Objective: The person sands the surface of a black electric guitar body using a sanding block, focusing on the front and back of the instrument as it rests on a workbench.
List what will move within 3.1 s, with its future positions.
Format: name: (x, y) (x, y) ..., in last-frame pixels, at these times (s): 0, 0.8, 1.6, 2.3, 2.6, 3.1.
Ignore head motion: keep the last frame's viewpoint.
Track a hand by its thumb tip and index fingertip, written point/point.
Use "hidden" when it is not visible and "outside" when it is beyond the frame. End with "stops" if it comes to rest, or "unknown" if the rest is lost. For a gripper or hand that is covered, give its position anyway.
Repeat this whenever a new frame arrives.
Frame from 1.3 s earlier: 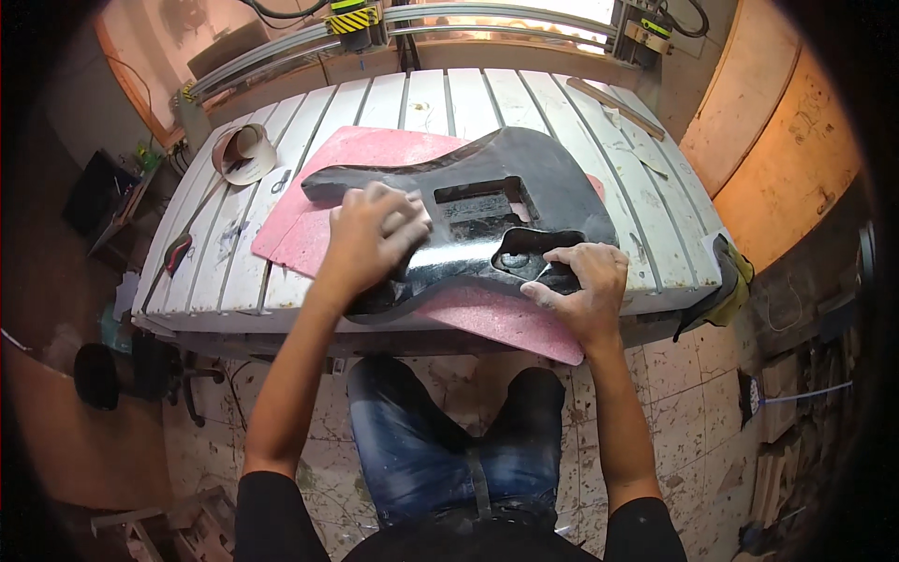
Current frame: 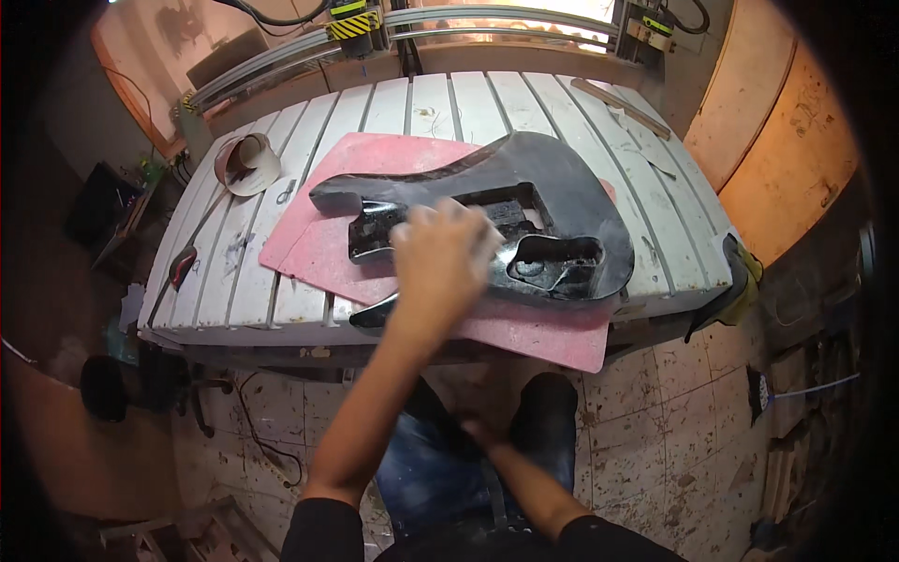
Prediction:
pale sanding block: (482, 236) (494, 235) (449, 233) (374, 241) (418, 215) (389, 236)
left hand: (498, 257)/(481, 236) (501, 254)/(493, 229) (454, 250)/(443, 224) (396, 248)/(378, 226) (429, 229)/(411, 206) (409, 242)/(391, 219)
right hand: (451, 411)/(445, 420) (450, 438)/(444, 429) (452, 436)/(450, 430) (450, 444)/(446, 445) (459, 426)/(466, 422) (448, 430)/(458, 430)

